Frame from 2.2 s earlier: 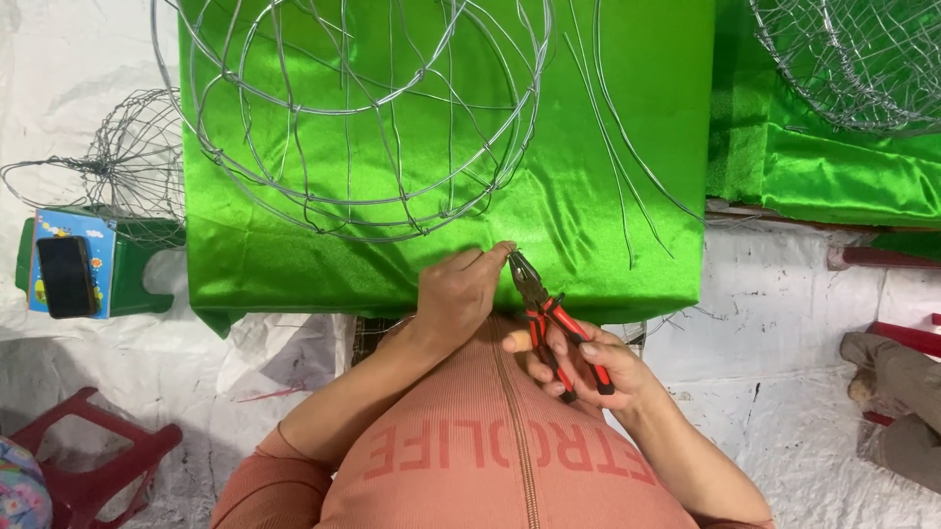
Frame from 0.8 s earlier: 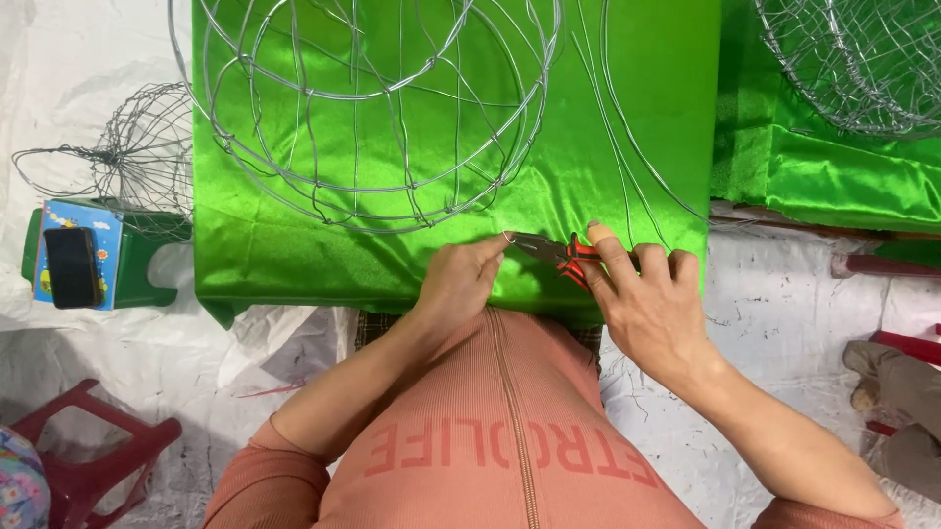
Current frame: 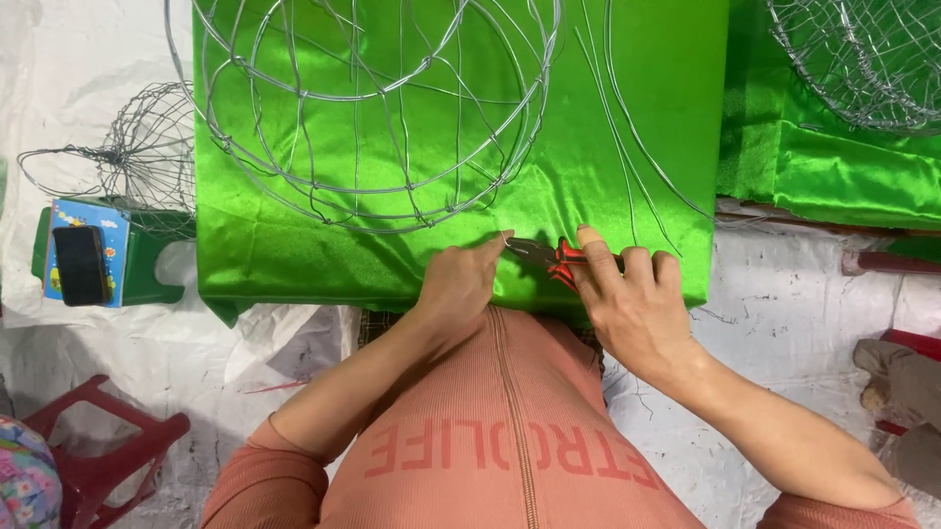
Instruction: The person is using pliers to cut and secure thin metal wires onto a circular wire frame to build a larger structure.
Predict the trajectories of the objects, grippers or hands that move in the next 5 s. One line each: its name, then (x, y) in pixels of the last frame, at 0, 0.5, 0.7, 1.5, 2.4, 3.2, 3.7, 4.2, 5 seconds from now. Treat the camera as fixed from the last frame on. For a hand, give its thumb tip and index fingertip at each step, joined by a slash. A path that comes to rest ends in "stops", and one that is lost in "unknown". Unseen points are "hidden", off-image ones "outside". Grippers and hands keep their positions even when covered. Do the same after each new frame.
red and black pliers: (562, 260) (580, 276) (579, 292) (569, 297) (580, 319) (570, 324) (564, 315) (591, 304) (596, 311)
thin metal wire piece: (509, 241) (523, 251) (527, 255) (523, 261) (530, 289) (525, 283) (525, 278) (537, 275) (551, 302)
left hand: (487, 249)/(503, 232) (503, 267)/(528, 245) (507, 277)/(534, 260) (509, 276)/(532, 274) (513, 289)/(529, 301) (514, 288)/(522, 308) (515, 280)/(524, 301) (526, 279)/(545, 294) (537, 303)/(553, 324)
right hand: (590, 266)/(581, 256) (602, 313)/(585, 288) (591, 336)/(574, 307) (567, 341)/(564, 314) (600, 380)/(559, 346) (609, 382)/(563, 356) (587, 366)/(566, 353) (584, 351)/(581, 330) (597, 314)/(606, 322)

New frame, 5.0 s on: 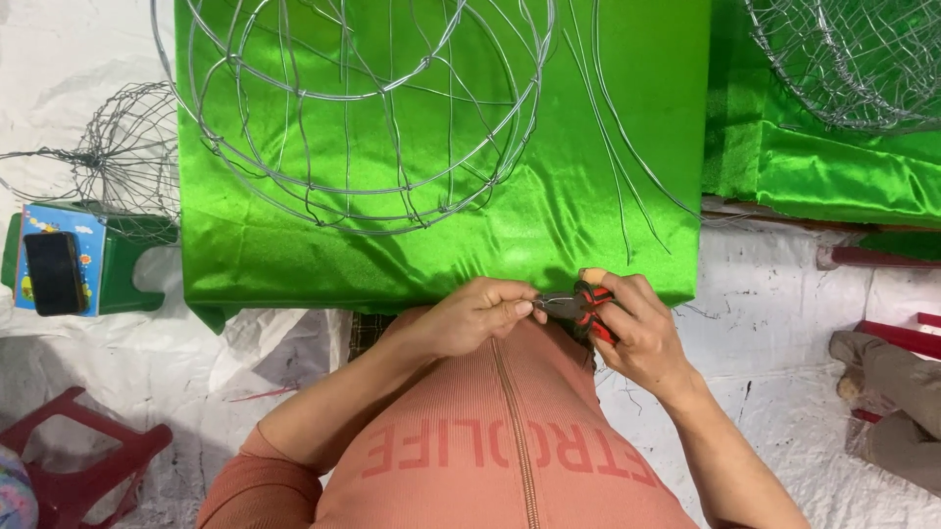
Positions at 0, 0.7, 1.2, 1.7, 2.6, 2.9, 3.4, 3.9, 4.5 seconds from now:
red and black pliers: (585, 309) (583, 302) (582, 301) (583, 313) (582, 295) (584, 304) (574, 311) (565, 307) (562, 305)
thin metal wire piece: (541, 300) (535, 285) (537, 291) (536, 311) (535, 283) (536, 290) (528, 293) (526, 267) (519, 275)
left hand: (527, 301)/(544, 322) (522, 282)/(542, 288) (524, 290)/(535, 313) (524, 310)/(551, 308) (525, 283)/(545, 286) (527, 291)/(546, 283) (516, 297)/(536, 292) (507, 276)/(522, 262) (519, 280)/(510, 300)
right hand: (586, 311)/(595, 319) (587, 314)/(586, 308) (585, 313)/(581, 306) (581, 315)/(593, 321) (585, 300)/(589, 297) (586, 313)/(593, 314) (575, 346)/(580, 335) (556, 356)/(548, 328) (561, 335)/(567, 326)

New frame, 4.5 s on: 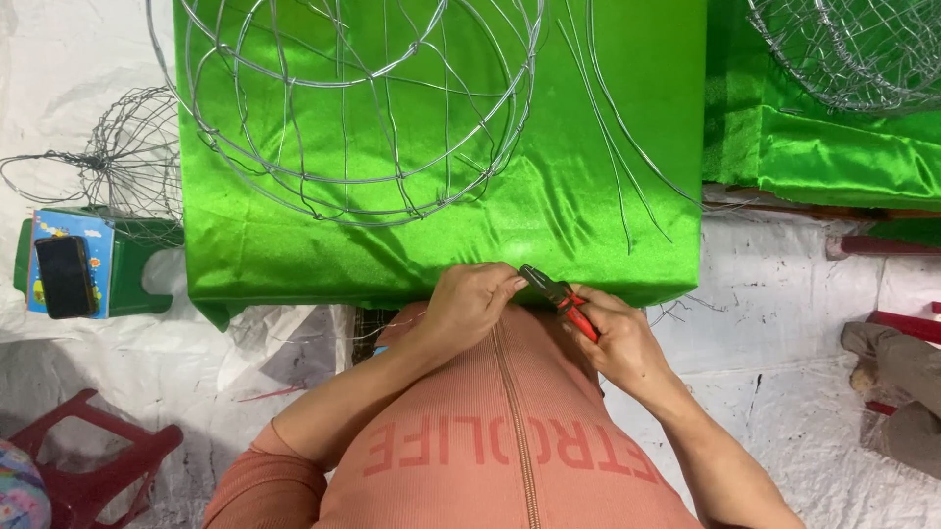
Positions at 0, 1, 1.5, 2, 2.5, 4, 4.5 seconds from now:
red and black pliers: (565, 301) (575, 311) (577, 317) (576, 318) (583, 304) (607, 299) (585, 302)
thin metal wire piece: (520, 272) (529, 281) (533, 286) (534, 311) (528, 281) (526, 271) (528, 281)
left hand: (519, 276)/(511, 297) (520, 290)/(530, 307) (531, 293)/(537, 316) (520, 314)/(511, 340) (515, 291)/(529, 290) (505, 280)/(523, 285) (512, 293)/(529, 297)
right hand: (563, 332)/(570, 323) (565, 349)/(570, 328) (564, 356)/(566, 340) (573, 340)/(580, 328) (567, 336)/(577, 324) (582, 322)/(584, 316) (577, 321)/(587, 323)

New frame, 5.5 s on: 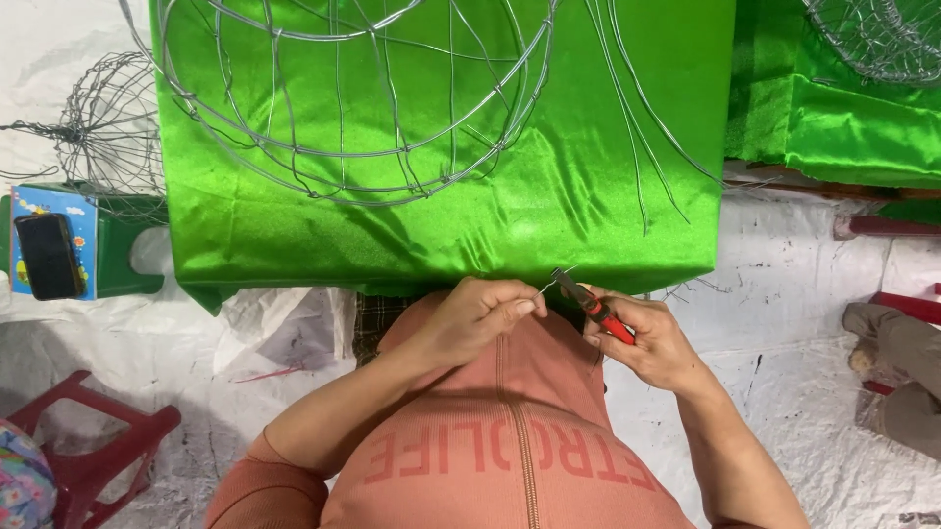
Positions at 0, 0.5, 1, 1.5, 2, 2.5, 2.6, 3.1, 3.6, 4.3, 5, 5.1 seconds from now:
red and black pliers: (597, 309) (644, 265) (564, 294) (564, 294) (540, 311) (543, 306) (546, 307) (567, 325) (571, 331) (587, 298) stops
thin metal wire piece: (544, 288) (509, 282) (507, 275) (507, 277) (515, 274) (512, 274) (516, 278) (520, 302) (523, 310) (514, 279) stops
left hand: (528, 304)/(548, 311) (470, 305)/(493, 310) (475, 295)/(488, 288) (478, 298)/(495, 286) (491, 291)/(506, 280) (496, 282)/(505, 292) (494, 285)/(507, 297) (500, 316)/(508, 335) (502, 326)/(523, 330) (476, 301)/(495, 300) (474, 295)/(493, 292) (474, 296)/(496, 291)
right hand: (584, 338)/(590, 337) (619, 305)/(626, 292) (558, 344)/(554, 314) (558, 348)/(553, 321) (536, 357)/(533, 333) (533, 350)/(538, 326) (536, 353)/(540, 327) (564, 367)/(562, 345) (584, 376)/(574, 360) (581, 346)/(572, 322) (573, 339)/(574, 320) (572, 333)/(574, 316)

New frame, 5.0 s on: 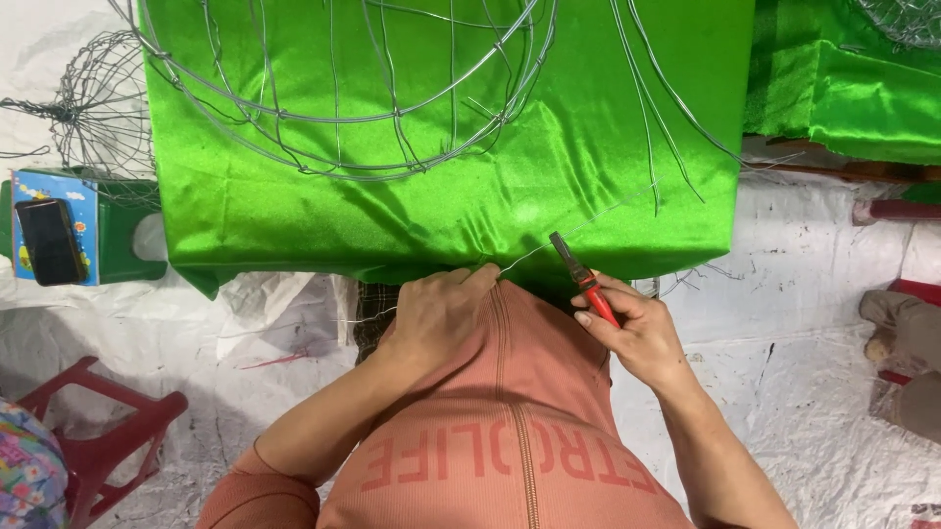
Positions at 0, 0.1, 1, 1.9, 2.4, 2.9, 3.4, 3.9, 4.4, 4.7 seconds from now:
red and black pliers: (585, 281) (586, 281) (615, 167) (599, 173) stops
thin metal wire piece: (515, 263) (515, 263) (500, 230) (402, 236) (338, 229) (349, 244) (284, 247) (319, 231) (354, 253) (370, 255)
left hand: (474, 280)/(494, 276) (474, 282)/(497, 276) (477, 248)/(487, 252) (26, 250)/outside outside/(30, 206) outside/(79, 208) outside/(13, 230) outside/(79, 221) (69, 170)/(165, 208) (168, 186)/(249, 232)
right hand: (576, 324)/(577, 305) (575, 318)/(577, 300) (608, 184)/(636, 155) (569, 262)/(556, 245) (497, 285)/(487, 261) (488, 300)/(476, 280) (393, 265)/(373, 275) (424, 251)/(406, 241) (432, 301)/(417, 293) (417, 267)/(390, 257)

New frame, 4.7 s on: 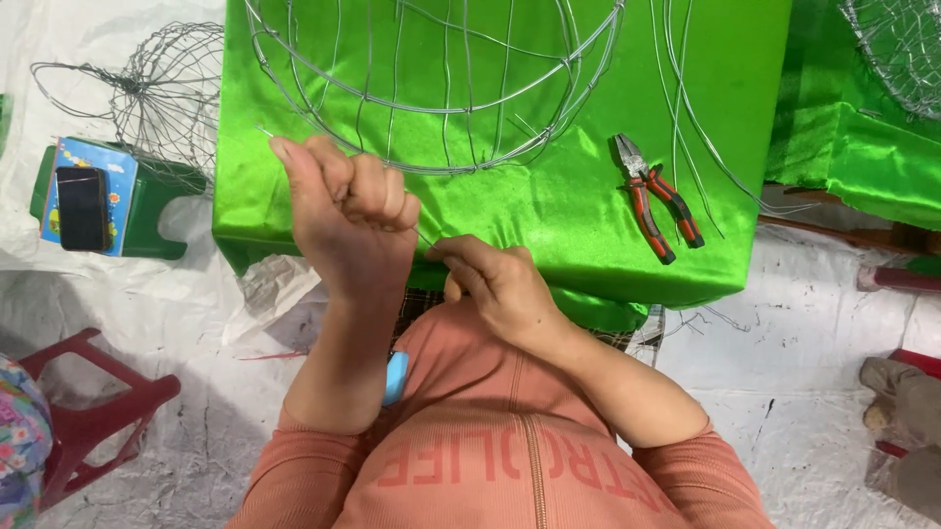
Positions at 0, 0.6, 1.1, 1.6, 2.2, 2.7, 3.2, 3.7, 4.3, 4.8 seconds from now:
thin metal wire piece: (422, 242) (424, 252) (425, 266) (423, 292) (420, 270) (375, 255) (365, 257) (316, 185) (238, 132) (394, 215)
left hand: (276, 144)/(328, 199) (285, 154)/(345, 195) (254, 199)/(317, 241) (258, 208)/(319, 251) (152, 234)/(257, 278) outside/(98, 263) outside/(51, 234) outside (217, 163)/(318, 209) (123, 147)/(234, 197)
right hand: (454, 265)/(431, 253) (452, 269)/(430, 263) (458, 283)/(447, 285) (457, 297)/(432, 299) (469, 287)/(451, 298) (475, 274)/(473, 287) (476, 287)/(484, 317) (542, 247)/(528, 255) (515, 264)/(485, 264) (535, 263)/(503, 267)

